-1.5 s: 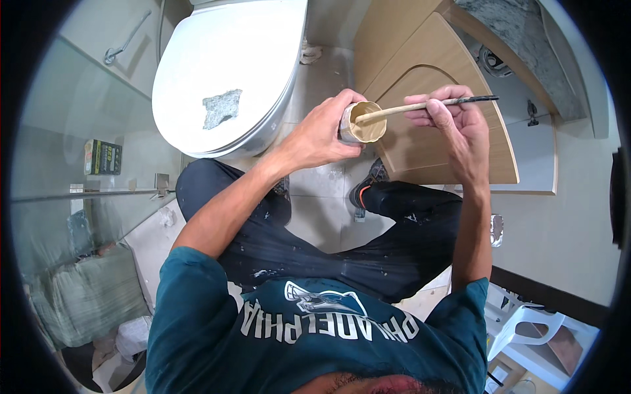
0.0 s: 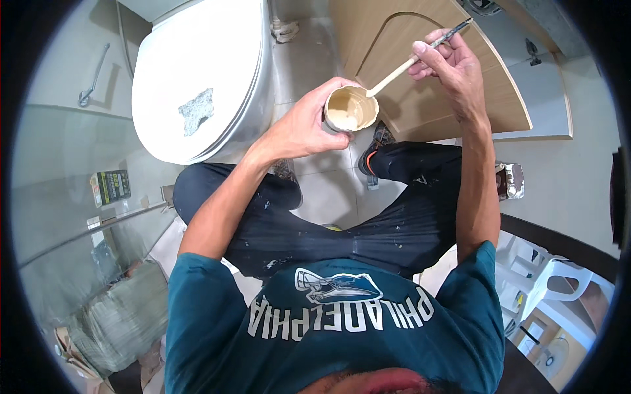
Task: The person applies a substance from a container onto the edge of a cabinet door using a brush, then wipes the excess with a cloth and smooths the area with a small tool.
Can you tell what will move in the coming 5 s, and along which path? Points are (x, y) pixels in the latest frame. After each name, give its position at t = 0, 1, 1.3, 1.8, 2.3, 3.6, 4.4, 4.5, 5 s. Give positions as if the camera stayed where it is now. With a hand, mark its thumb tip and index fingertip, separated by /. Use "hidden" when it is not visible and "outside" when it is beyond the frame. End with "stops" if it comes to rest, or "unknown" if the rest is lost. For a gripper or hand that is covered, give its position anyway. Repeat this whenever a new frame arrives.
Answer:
cut plastic cup of beige paint: (349, 109) (341, 107) (339, 108) (339, 109) (338, 110) (177, 45) (182, 48) stops
thin long-handled paintbrush: (418, 57) (426, 61) (424, 58) (425, 60) (421, 63) (310, 121) (326, 49) (329, 42) (331, 30)
right hand: (418, 47)/(423, 40) (426, 53)/(426, 40) (423, 51)/(423, 43) (424, 54)/(423, 41) (428, 59)/(426, 41) (314, 167)/(302, 111) (341, 43)/(337, 36) (344, 36)/(339, 30) (343, 25)/(344, 22)

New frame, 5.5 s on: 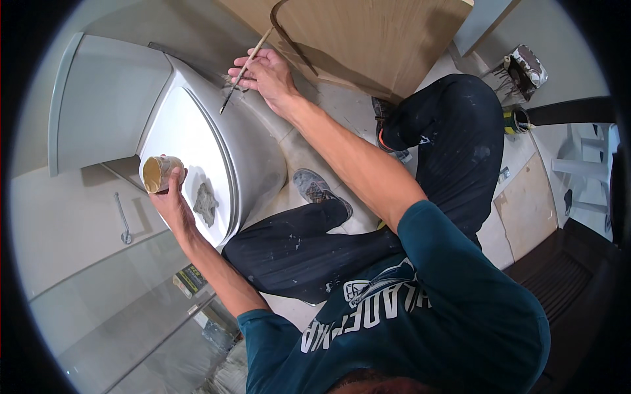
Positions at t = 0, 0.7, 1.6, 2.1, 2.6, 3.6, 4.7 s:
thin long-handled paintbrush: (246, 69) (254, 74) (260, 75) (257, 73) (254, 69) (256, 72) (261, 72)
right hand: (248, 61)/(250, 54) (257, 62)/(255, 57) (263, 63)/(260, 57) (260, 60)/(257, 53) (257, 58)/(253, 51) (261, 61)/(256, 54) (263, 57)/(258, 51)

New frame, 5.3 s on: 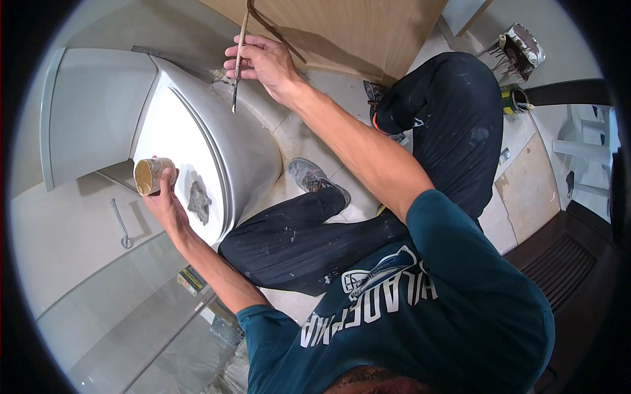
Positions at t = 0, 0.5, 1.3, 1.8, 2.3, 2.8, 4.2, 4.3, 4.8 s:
thin long-handled paintbrush: (240, 60) (242, 64) (237, 61) (243, 82) (262, 73) (258, 66) (268, 69) (272, 73) (275, 76)
right hand: (242, 49)/(237, 44) (243, 52)/(239, 46) (239, 49)/(234, 42) (246, 67)/(241, 62) (264, 64)/(261, 59) (258, 58)/(256, 54) (269, 61)/(264, 58) (271, 63)/(267, 61) (272, 65)/(268, 62)

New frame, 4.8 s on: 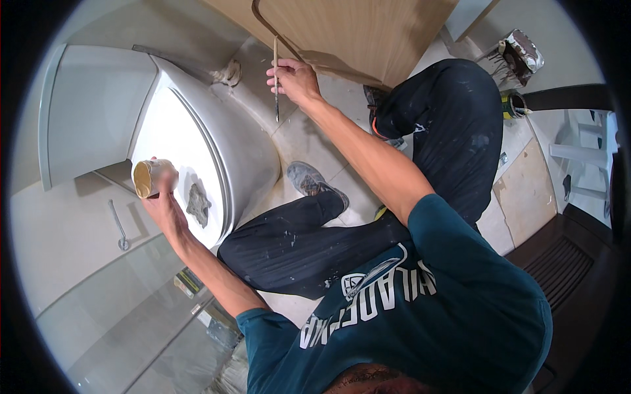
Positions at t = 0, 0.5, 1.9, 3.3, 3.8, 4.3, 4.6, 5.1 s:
cut plastic cup of beige paint: (153, 178) (154, 178) (153, 178) (157, 175) (203, 162) (233, 174) (209, 181) (214, 166)
thin long-handled paintbrush: (276, 79) (277, 78) (286, 82) (322, 130) (259, 26) (218, 122) (201, 147) (214, 145)
left hand: (165, 172)/(148, 163) (165, 171)/(148, 163) (165, 172)/(148, 164) (172, 165)/(152, 155) (233, 165)/(205, 141) (270, 182)/(229, 133) (243, 184)/(198, 135) (233, 162)/(199, 138)
right hand: (274, 67)/(270, 65) (275, 68)/(272, 65) (286, 74)/(282, 71) (317, 114)/(314, 107) (254, 38)/(247, 35) (240, 132)/(235, 120) (308, 85)/(313, 77) (489, 154)/(489, 159)

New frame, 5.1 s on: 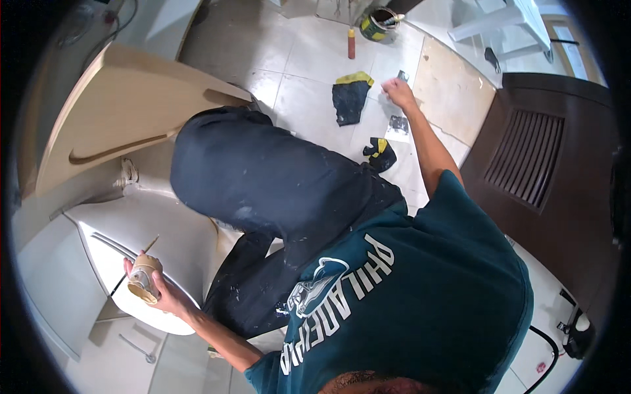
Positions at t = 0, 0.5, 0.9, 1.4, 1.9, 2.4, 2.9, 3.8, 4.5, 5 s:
cut plastic cup of beige paint: (145, 279) (140, 294) (144, 297) (132, 299) (130, 288) (132, 289) (131, 287) (130, 285) (129, 281) (129, 280)
thin long-handled paintbrush: (135, 265) (131, 276) (130, 284) (117, 289) (114, 284) (114, 281) (114, 280) (113, 277) (112, 273) (112, 272)
small flat putty scraper: (397, 127) (396, 126) (397, 128) (420, 48) (177, 175) (175, 143) (177, 144) (179, 142) (180, 143) (185, 141)
left hand: (151, 270)/(126, 265) (146, 284)/(122, 277) (149, 287)/(125, 283) (137, 286)/(113, 284) (135, 275)/(115, 272) (138, 276)/(116, 271) (137, 275)/(117, 269) (135, 272)/(116, 267) (135, 268)/(117, 263) (134, 267)/(117, 262)
right hand: (382, 84)/(386, 88) (384, 130)/(415, 130) (389, 132)/(419, 129) (431, 53)/(430, 44) (181, 172)/(182, 158) (182, 141)/(186, 133) (182, 142)/(187, 134) (183, 138)/(190, 138) (185, 137)/(189, 139) (187, 135)/(194, 135)

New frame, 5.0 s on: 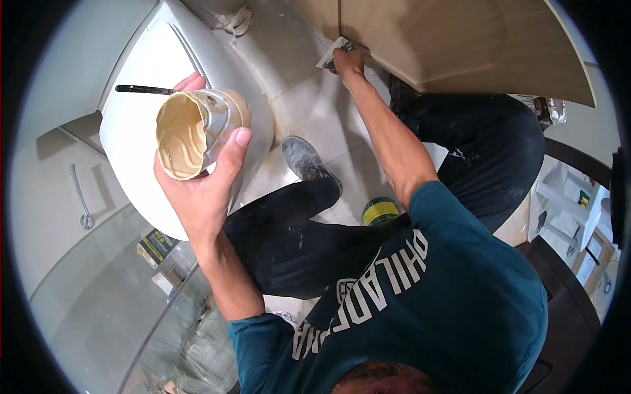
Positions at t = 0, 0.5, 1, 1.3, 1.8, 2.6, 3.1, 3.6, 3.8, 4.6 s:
cut plastic cup of beige paint: (200, 133) (200, 133) (190, 135) (188, 136) (191, 133) (194, 123) (197, 121) (201, 109) (219, 106) (242, 102)
thin long-handled paintbrush: (181, 94) (181, 93) (172, 101) (166, 100) (171, 98) (174, 92) (173, 92) (176, 82) (187, 72) outside
small flat putty scraper: (335, 54) (336, 54) (346, 58) (345, 57) (346, 57) (349, 59) (352, 62) (347, 103) (349, 143) (318, 225)
left hand: (246, 127)/(201, 88) (244, 127)/(202, 88) (232, 127)/(189, 93) (231, 127)/(188, 93) (236, 126)/(195, 90) (241, 118)/(199, 84) (242, 122)/(203, 84) (252, 111)/(212, 79) (270, 118)/(222, 67) (272, 119)/(219, 73)
right hand: (335, 51)/(336, 57) (335, 51)/(336, 56) (344, 57)/(349, 53) (344, 56)/(351, 52) (344, 55)/(349, 55) (343, 57)/(350, 56) (348, 62)/(357, 58) (346, 101)/(354, 99) (343, 117)/(354, 105) outside

